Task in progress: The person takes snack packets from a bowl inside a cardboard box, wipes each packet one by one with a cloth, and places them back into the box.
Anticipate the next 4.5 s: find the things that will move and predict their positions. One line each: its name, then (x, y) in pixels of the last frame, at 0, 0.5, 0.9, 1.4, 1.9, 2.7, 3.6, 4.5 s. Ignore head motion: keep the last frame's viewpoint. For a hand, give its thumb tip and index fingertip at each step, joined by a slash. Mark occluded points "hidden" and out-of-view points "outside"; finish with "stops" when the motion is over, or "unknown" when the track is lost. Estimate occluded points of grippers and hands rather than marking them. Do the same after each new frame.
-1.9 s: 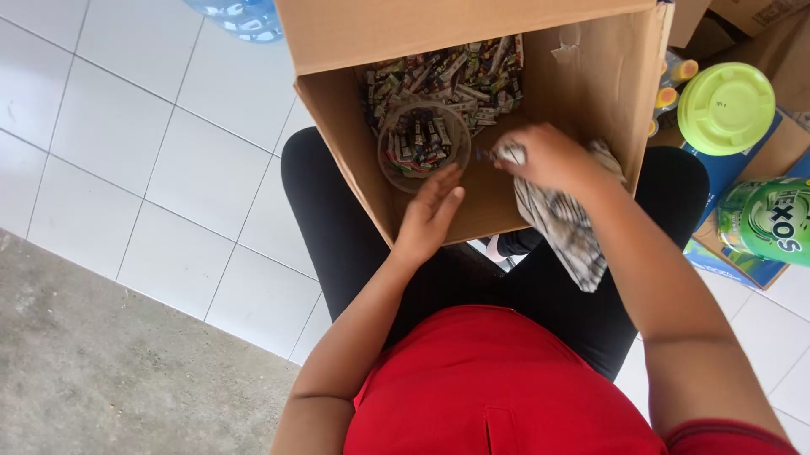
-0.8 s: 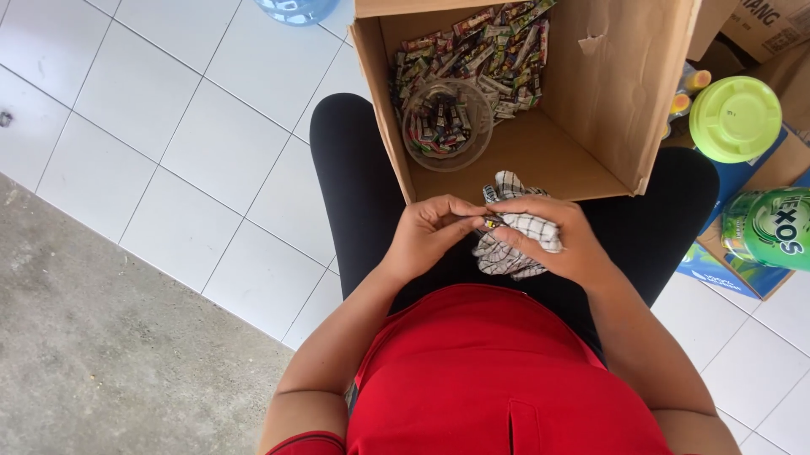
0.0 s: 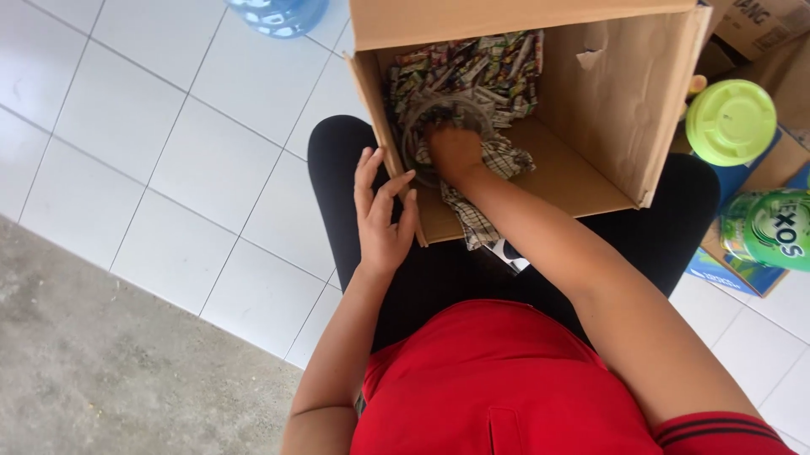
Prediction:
checkered cloth: (487, 183) (544, 184) (517, 162) (562, 221) (562, 234) (532, 276) (494, 193) (553, 171)
green and white snack packet: hidden hidden hidden (527, 183) (494, 211) (479, 254) hidden hidden
left hand: (411, 189)/(409, 178) (516, 204)/(524, 186) (498, 184)/(506, 169) (513, 186)/(522, 162) (486, 208)/(504, 196) (456, 235)/(461, 224) (414, 194)/(414, 183) (486, 177)/(487, 156)
right hand: (439, 148)/(435, 137) (538, 126)/(542, 117) (499, 121)/(498, 112) (551, 209)/(554, 194) (495, 235)/(503, 196) (512, 290)/(504, 266) (445, 161)/(446, 137) (524, 144)/(534, 146)

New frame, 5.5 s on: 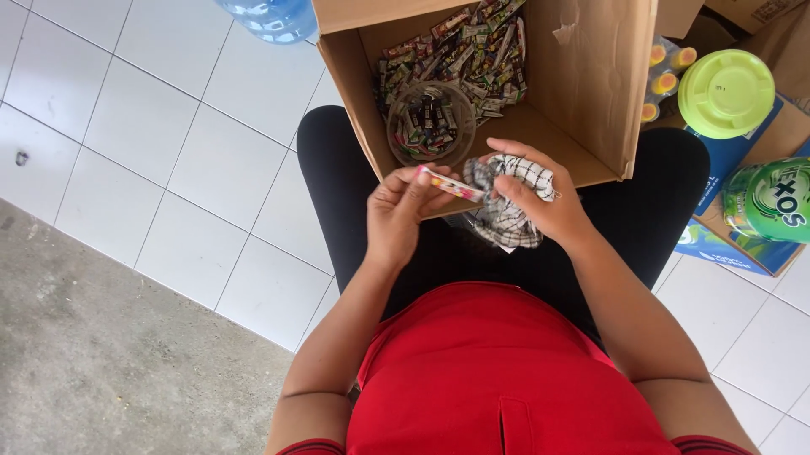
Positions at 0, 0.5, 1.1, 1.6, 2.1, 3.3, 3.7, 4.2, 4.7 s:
checkered cloth: (509, 200) (526, 184) (497, 138) (554, 139) (571, 140) (559, 136) (550, 141) (527, 114) (541, 148)
pink snack packet: (451, 185) (484, 135) hidden hidden hidden hidden hidden hidden hidden
left hand: (422, 175)/(433, 171) (381, 161)/(377, 152) (385, 152)/(365, 129) (467, 133)/(461, 123) (448, 119)/(421, 110) (456, 121)/(448, 112) (466, 130)/(456, 103) (461, 177)/(467, 159) (469, 176)/(470, 152)
right hand: (496, 179)/(488, 147) (489, 159)/(482, 133) (447, 136)/(448, 131) (553, 103)/(553, 89) (568, 110)/(568, 94) (554, 109)/(557, 94) (540, 111)/(544, 93) (474, 125)/(487, 127) (524, 137)/(523, 115)

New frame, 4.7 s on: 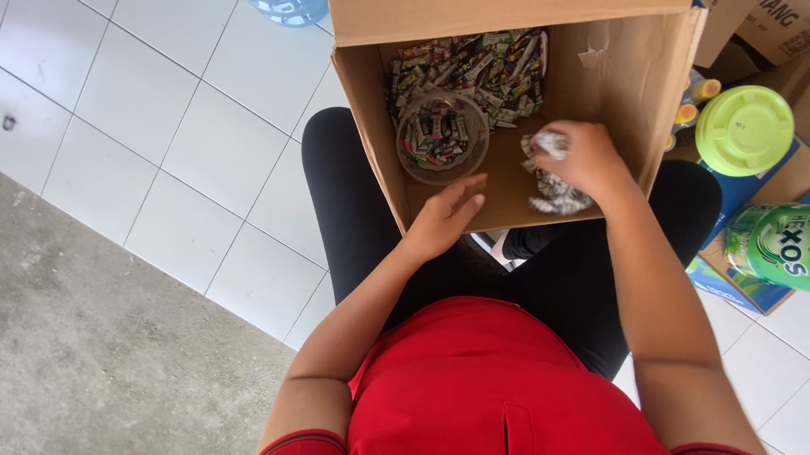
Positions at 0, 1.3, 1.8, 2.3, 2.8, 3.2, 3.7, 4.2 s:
checkered cloth: (553, 174) (519, 271) (570, 227) (566, 200) (528, 167) (540, 181) (560, 244) (542, 225)
green snack packet: hidden hidden hidden hidden hidden hidden (522, 187) (502, 195)
left hand: (478, 201)/(481, 175) (495, 206)/(520, 193) (475, 123)/(483, 112) (458, 128)/(465, 128) (467, 164)/(469, 132) (465, 160)/(468, 137) (500, 163)/(517, 148) (473, 174)/(492, 155)
right hand: (537, 162)/(538, 139) (502, 243)/(504, 230) (591, 174)/(591, 174) (570, 127)/(574, 116) (495, 147)/(509, 131) (527, 152)/(538, 147) (559, 208)/(573, 196) (559, 185)/(551, 164)

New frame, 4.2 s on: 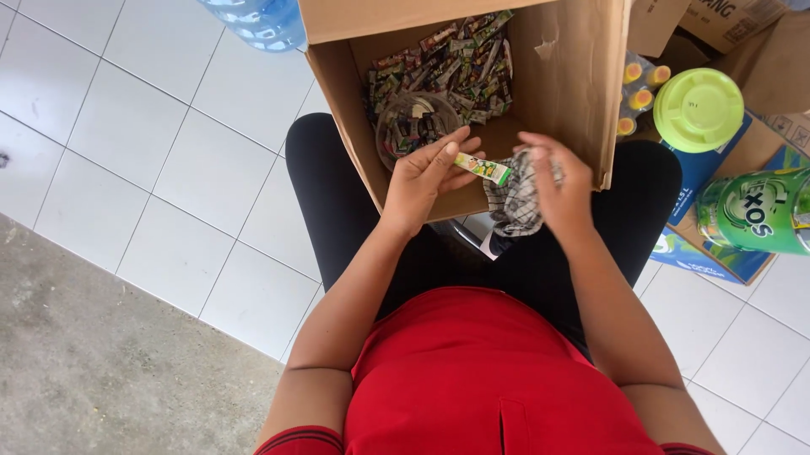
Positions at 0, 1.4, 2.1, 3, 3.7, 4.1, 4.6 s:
checkered cloth: (521, 192) (531, 178) (505, 147) (532, 194) (528, 184) (521, 221) (547, 202)
green snack packet: hidden hidden hidden (513, 155) (490, 170) (493, 188) (463, 155)
left hand: (451, 147)/(468, 130) (432, 145)/(433, 131) (449, 153)/(440, 127) (502, 135)/(497, 130) (485, 164)/(500, 148) (487, 191)/(495, 180) (465, 167)/(465, 149)
right hand: (533, 150)/(524, 135) (535, 122)/(537, 117) (460, 148)/(468, 145) (528, 173)/(529, 155) (499, 162)/(498, 138) (511, 200)/(506, 184) (561, 155)/(565, 153)

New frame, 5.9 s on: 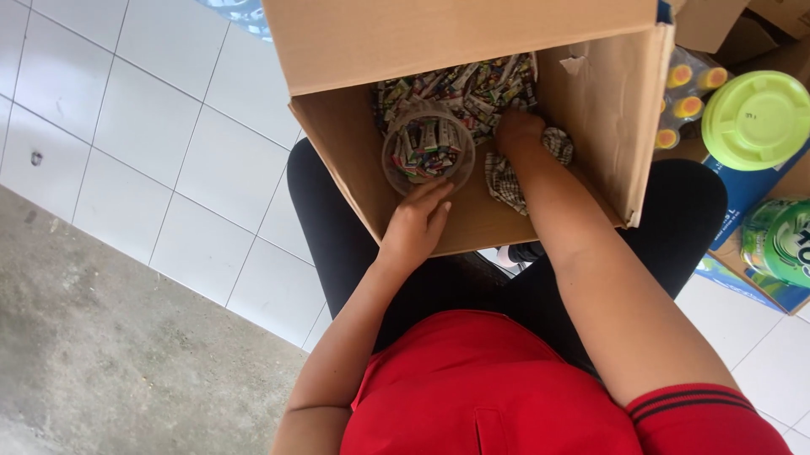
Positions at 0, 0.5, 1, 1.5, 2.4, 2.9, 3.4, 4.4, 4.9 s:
checkered cloth: (519, 171) (525, 169) (530, 163) (529, 268) (515, 316) (507, 226) (501, 218) (518, 159) (528, 225)
green and white snack packet: hidden hidden hidden (520, 198) (495, 274) hidden hidden hidden hidden
left hand: (447, 205)/(449, 182) (454, 193)/(458, 171) (453, 206)/(458, 183) (501, 223)/(515, 193) (488, 284)/(491, 268) (375, 204)/(348, 181) (380, 204)/(356, 181) (466, 169)/(471, 147) (480, 171)/(490, 152)
right hand: (497, 138)/(516, 122) (528, 126)/(531, 121) (505, 142)/(511, 143) (538, 196)/(527, 182) (509, 277)/(501, 262) (444, 188)/(427, 163) (452, 173)/(438, 149) (507, 108)/(503, 97) (528, 180)/(516, 169)

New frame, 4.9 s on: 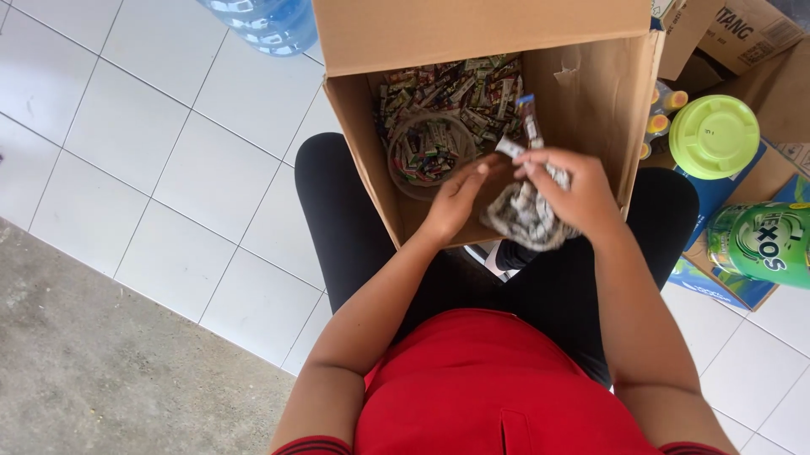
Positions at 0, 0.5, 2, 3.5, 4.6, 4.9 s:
checkered cloth: (529, 212) (548, 279) (530, 267) (537, 202) (513, 289) (525, 288)
brown snack packet with blue tip: (530, 121) (502, 189) (481, 211) hidden hidden hidden
green and white snack packet: (511, 149) (482, 199) (463, 210) (370, 238) (487, 243) (454, 239)
left hand: (482, 168)/(488, 154) (497, 184)/(506, 166) (489, 204)/(496, 184) (363, 218)/(373, 206) (473, 236)/(490, 215) (435, 229)/(449, 221)
right hand: (528, 171)/(516, 162) (538, 232)/(531, 224) (491, 248)/(499, 239) (477, 161)/(481, 165) (486, 267)/(492, 252) (502, 265)/(505, 250)

